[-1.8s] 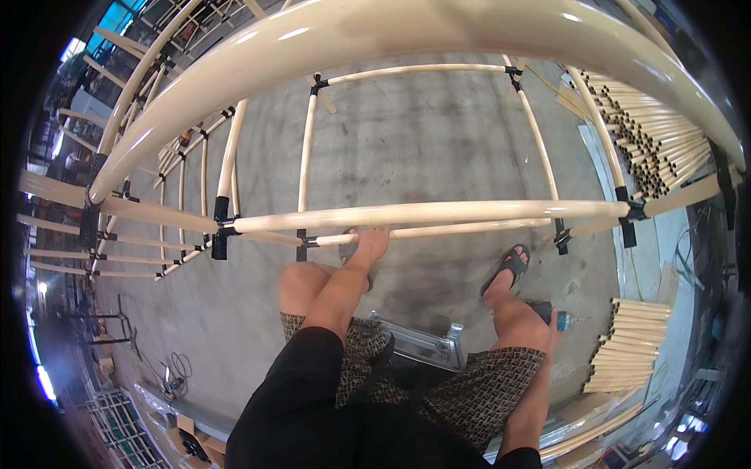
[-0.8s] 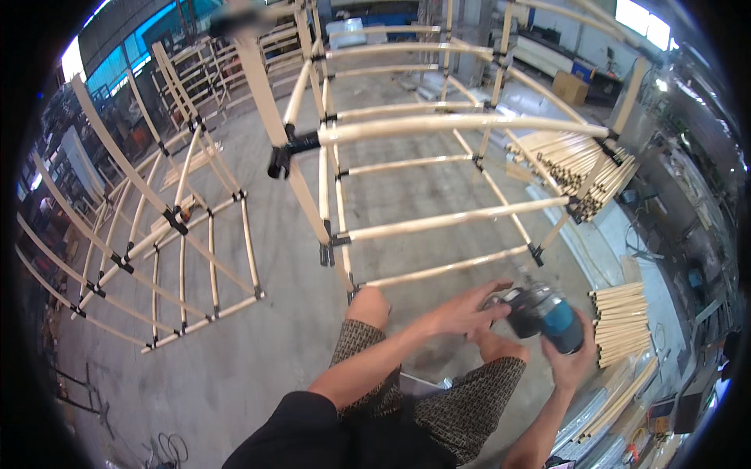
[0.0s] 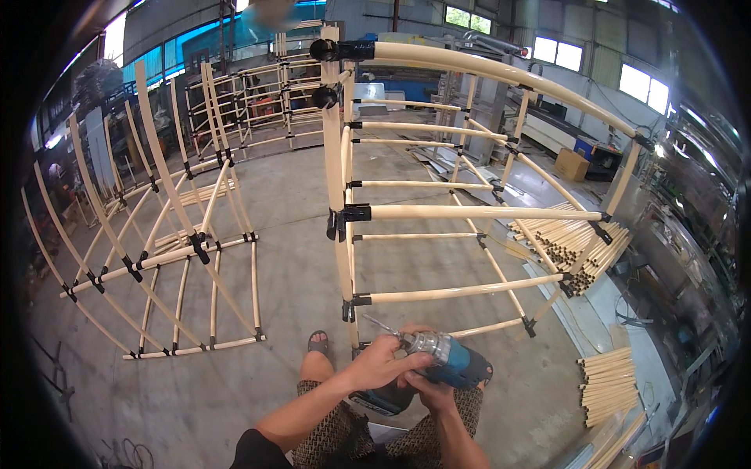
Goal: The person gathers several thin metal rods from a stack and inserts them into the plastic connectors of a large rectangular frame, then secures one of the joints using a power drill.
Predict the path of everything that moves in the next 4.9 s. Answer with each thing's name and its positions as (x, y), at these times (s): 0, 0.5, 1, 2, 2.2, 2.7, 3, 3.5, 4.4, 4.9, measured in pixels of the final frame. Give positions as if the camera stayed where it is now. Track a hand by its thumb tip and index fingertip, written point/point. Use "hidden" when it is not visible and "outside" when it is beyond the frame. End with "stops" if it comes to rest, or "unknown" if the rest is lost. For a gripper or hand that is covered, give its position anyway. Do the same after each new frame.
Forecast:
teal and black cordless drill: (439, 362) (474, 305) (511, 316) (444, 82) (460, 91) (425, 62) (420, 78) (412, 73) (438, 71) (455, 64)
left hand: (429, 355)/(437, 337) (347, 249)/(357, 232) (445, 49)/(423, 44) (421, 59)/(413, 48) (421, 59)/(413, 49) (416, 60)/(410, 52) (418, 60)/(412, 53) (414, 63)/(409, 58) (417, 59)/(411, 57) (418, 37)/(413, 39)
right hand: (407, 374)/(413, 356) (438, 308)/(446, 297) (472, 311)/(496, 291) (404, 101)/(404, 81) (408, 125)/(408, 102) (389, 89)/(382, 39) (385, 90)/(392, 65) (364, 87)/(387, 67) (385, 85)/(415, 68) (413, 88)/(424, 66)

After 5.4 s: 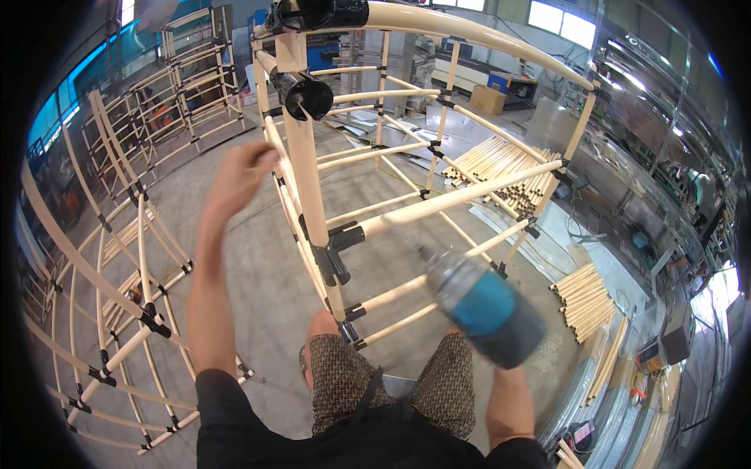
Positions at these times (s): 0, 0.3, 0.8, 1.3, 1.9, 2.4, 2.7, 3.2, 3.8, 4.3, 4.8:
teal and black cordless drill: (483, 308) (419, 322) (409, 333) (410, 341) (407, 341) (406, 339) (413, 338) (401, 352) (398, 374) (385, 375) (388, 371)
left hand: (278, 156)/(276, 157) (434, 186)/(419, 193) (433, 219)/(409, 214) (433, 220)/(409, 216) (435, 220)/(413, 215) (436, 218)/(413, 214) (439, 219)/(414, 215) (339, 159)/(337, 155) (383, 283)/(377, 285) (404, 300)/(396, 301) (403, 299)/(394, 300)
right hand: (461, 308)/(473, 289) (400, 339)/(408, 317) (388, 335)/(395, 313) (388, 338)/(398, 314) (387, 330)/(398, 312) (387, 332)/(389, 313) (390, 330)/(397, 307) (402, 344)/(406, 321) (392, 374)/(397, 364) (386, 374)/(387, 359) (386, 368)/(386, 354)

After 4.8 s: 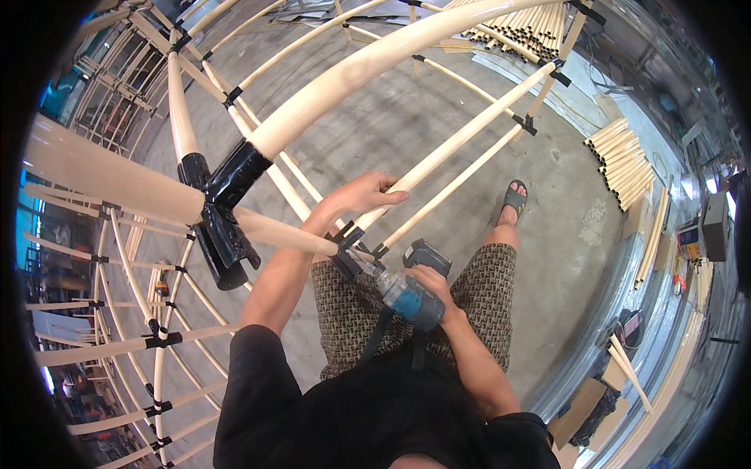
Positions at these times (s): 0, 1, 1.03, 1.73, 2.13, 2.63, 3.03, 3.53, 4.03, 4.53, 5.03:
teal and black cordless drill: (411, 295) (408, 301) (409, 301) (409, 299) (409, 299) (413, 299) (446, 274) (400, 304) stops
left hand: (407, 196)/(397, 198) (405, 198)/(399, 196) (404, 198)/(399, 196) (405, 197)/(400, 196) (406, 196)/(401, 198) (311, 190)/(311, 189) (314, 234)/(316, 229) (405, 228)/(402, 221) (412, 231)/(405, 232) stops
right hand: (407, 292)/(404, 274) (405, 289)/(405, 276) (404, 290)/(405, 277) (404, 291)/(404, 278) (405, 291)/(405, 278) (411, 294)/(414, 277) (446, 256)/(443, 259) (404, 290)/(396, 294) stops

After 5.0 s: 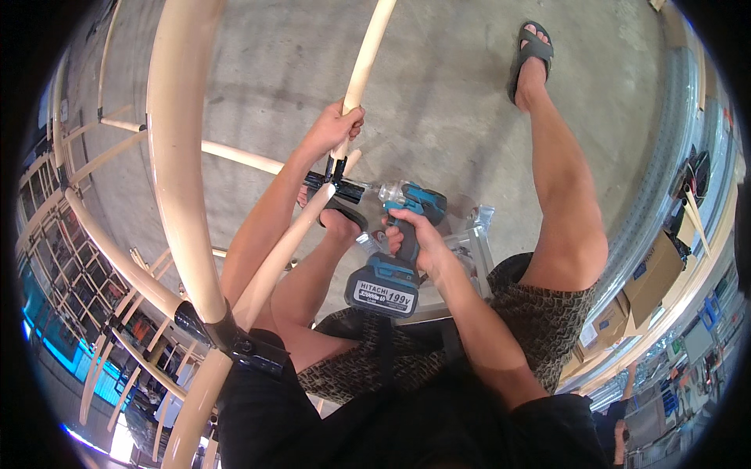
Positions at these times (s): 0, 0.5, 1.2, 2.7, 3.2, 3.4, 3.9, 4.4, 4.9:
teal and black cordless drill: (405, 231) (406, 232) (407, 229) (400, 226) (443, 140) (456, 111) (520, 42) hidden hidden
left hand: (365, 111)/(361, 117) (366, 110)/(361, 120) (365, 111)/(360, 121) (246, 295)/(240, 281) (341, 412)/(306, 375) unknown
right hand: (395, 211)/(389, 221) (394, 211)/(391, 222) (394, 209)/(392, 220) (386, 210)/(386, 216) (416, 148)/(422, 145) (431, 131)/(440, 113) (504, 56)/(508, 39) unknown

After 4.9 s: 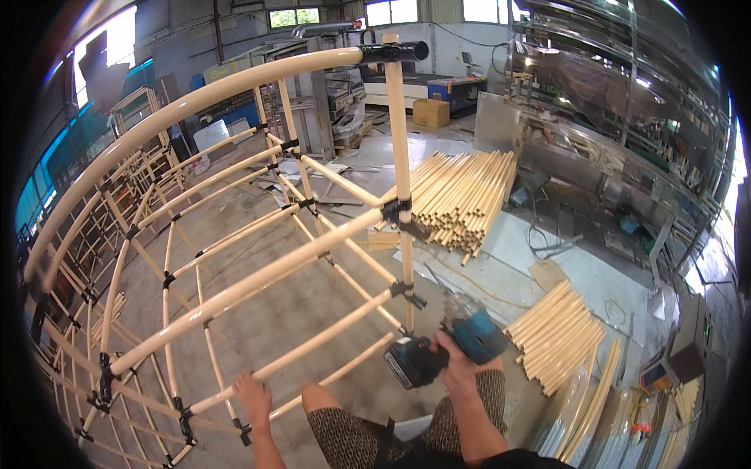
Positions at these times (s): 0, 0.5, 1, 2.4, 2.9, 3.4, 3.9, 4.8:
teal and black cordless drill: (464, 335) (512, 252) (526, 227) (527, 283) (524, 249) (530, 275) (530, 281) (485, 133)
left hand: (268, 387)/(252, 373) (290, 389)/(278, 374) (293, 34)/(302, 39) (363, 66)/(359, 73) stops
right hand: (442, 334)/(446, 328) (494, 258)/(498, 251) (504, 238)/(508, 237) (483, 279)/(483, 272) (486, 240)/(491, 240) (469, 272)/(476, 266) (469, 281)/(479, 275) (446, 136)/(452, 140)

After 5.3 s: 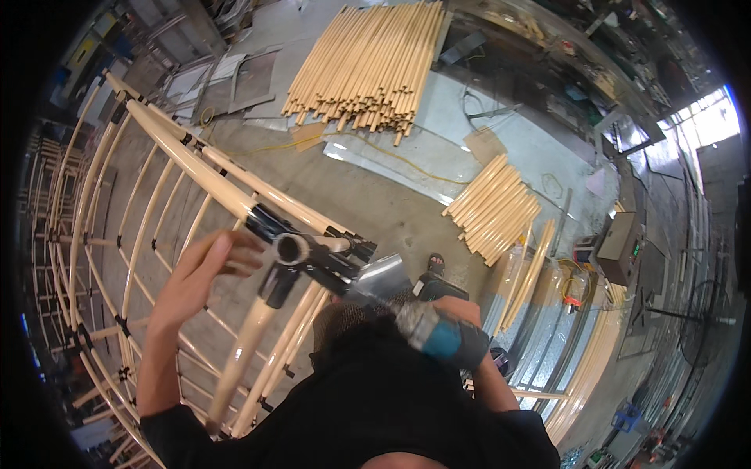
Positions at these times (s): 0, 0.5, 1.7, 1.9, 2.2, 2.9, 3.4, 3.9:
teal and black cordless drill: (444, 335) (446, 243) (404, 252) (404, 255) (404, 269) (385, 220) (381, 210) (373, 210)
small metal stool: (383, 279) (383, 279) (397, 304) (399, 308) (406, 319) (406, 331) (421, 307) hidden
left hand: (226, 239)/(248, 243) (378, 319)/(376, 312) (394, 329)/(388, 315) (398, 330)/(394, 317) (410, 332)/(409, 320) (412, 361)/(415, 357) (395, 278)/(391, 277) (364, 258)/(343, 259)
right hand: (423, 327)/(424, 309) (435, 250)/(440, 245) (406, 262)/(410, 257) (407, 266)/(411, 260) (406, 279)/(409, 272) (386, 229)/(388, 218) (377, 216)/(380, 206) (373, 214)/(372, 204)

